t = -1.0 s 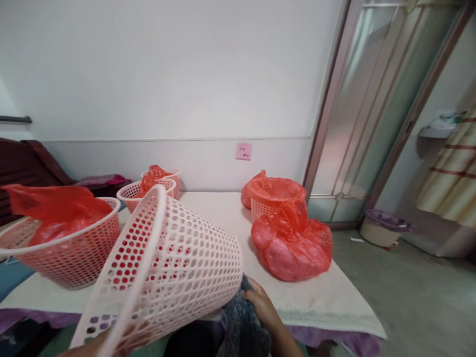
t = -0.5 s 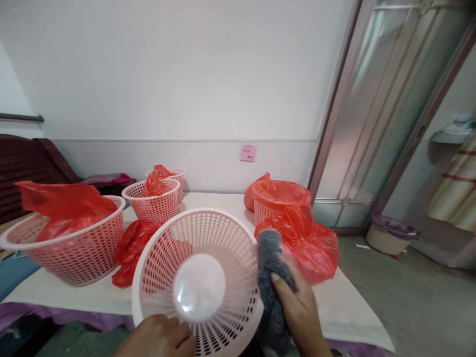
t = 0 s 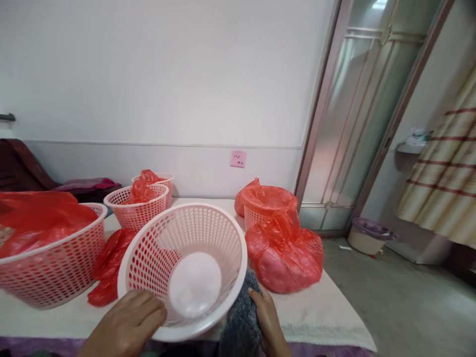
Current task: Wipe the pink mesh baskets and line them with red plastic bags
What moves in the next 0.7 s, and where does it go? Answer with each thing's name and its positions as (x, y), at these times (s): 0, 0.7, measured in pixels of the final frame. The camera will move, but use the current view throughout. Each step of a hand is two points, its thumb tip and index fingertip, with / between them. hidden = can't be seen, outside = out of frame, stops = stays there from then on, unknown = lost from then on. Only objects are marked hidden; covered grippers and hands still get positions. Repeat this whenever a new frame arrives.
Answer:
pink mesh basket: (190, 276) (195, 255)
dark gray cloth: (242, 317) (232, 296)
right hand: (250, 286)/(243, 279) (243, 297)/(248, 281)

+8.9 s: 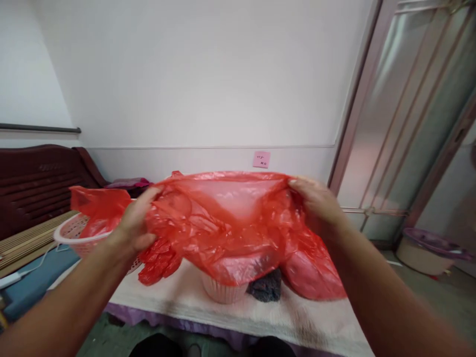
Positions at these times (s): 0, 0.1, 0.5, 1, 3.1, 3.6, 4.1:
pink mesh basket: (225, 273) (225, 273) (225, 273) (220, 257) (218, 268) (224, 267) (218, 274)
red plastic bag: (227, 226) (222, 234) (226, 235) (221, 278) (226, 291) (224, 282) (229, 272)
right hand: (285, 183)/(284, 190) (268, 202)/(271, 210) (258, 217)/(262, 219) (261, 225)/(260, 238) (254, 237)/(251, 237) (252, 230)/(251, 228) (245, 224)/(244, 221)

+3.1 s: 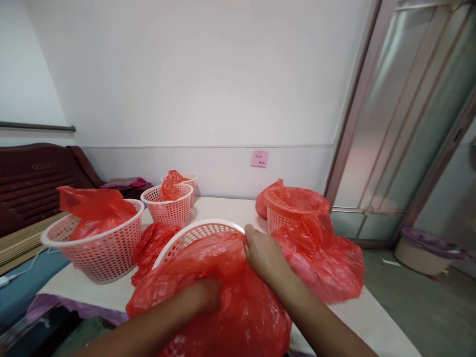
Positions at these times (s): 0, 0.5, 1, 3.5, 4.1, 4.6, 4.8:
pink mesh basket: (212, 273) (218, 272) (210, 280) (219, 263) stops
red plastic bag: (219, 297) (217, 288) (222, 277) (221, 241) (222, 235) stops
right hand: (250, 240)/(247, 239) (248, 233)/(247, 231) (240, 226)/(240, 223) (251, 217)/(250, 223) (252, 218)/(250, 221) (247, 226)/(245, 229) (258, 228)/(258, 229)

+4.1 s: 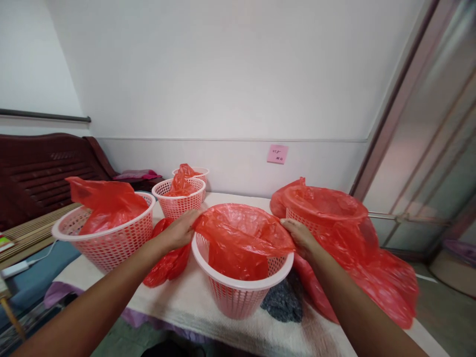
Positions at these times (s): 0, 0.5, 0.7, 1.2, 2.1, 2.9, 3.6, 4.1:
left hand: (203, 228)/(211, 219) (192, 229)/(193, 229) (189, 237)/(193, 235) (192, 261)/(205, 243) (215, 278)/(216, 283) (213, 268)/(221, 269) (206, 292)/(216, 291) (199, 244)/(202, 252)
right hand: (277, 222)/(274, 225) (270, 230)/(267, 233) (283, 235)/(282, 235) (294, 259)/(288, 247) (293, 256)/(296, 266) (288, 278)/(285, 285) (283, 286)/(279, 292) (294, 283)/(286, 261)

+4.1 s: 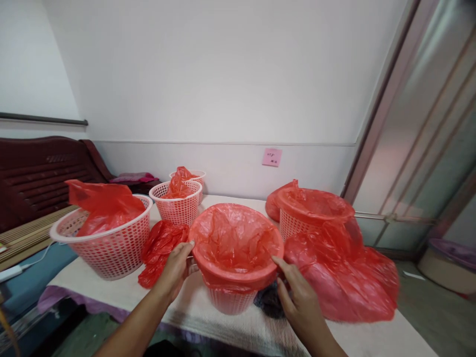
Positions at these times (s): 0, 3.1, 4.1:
pink mesh basket: (234, 270) (234, 270) (217, 245)
red plastic bag: (236, 247) (227, 239) (228, 246)
left hand: (195, 243)/(199, 251) (189, 254)/(189, 254) (205, 306)/(204, 303)
right hand: (283, 278)/(276, 258) (264, 260)/(266, 268) (262, 273)/(251, 266)

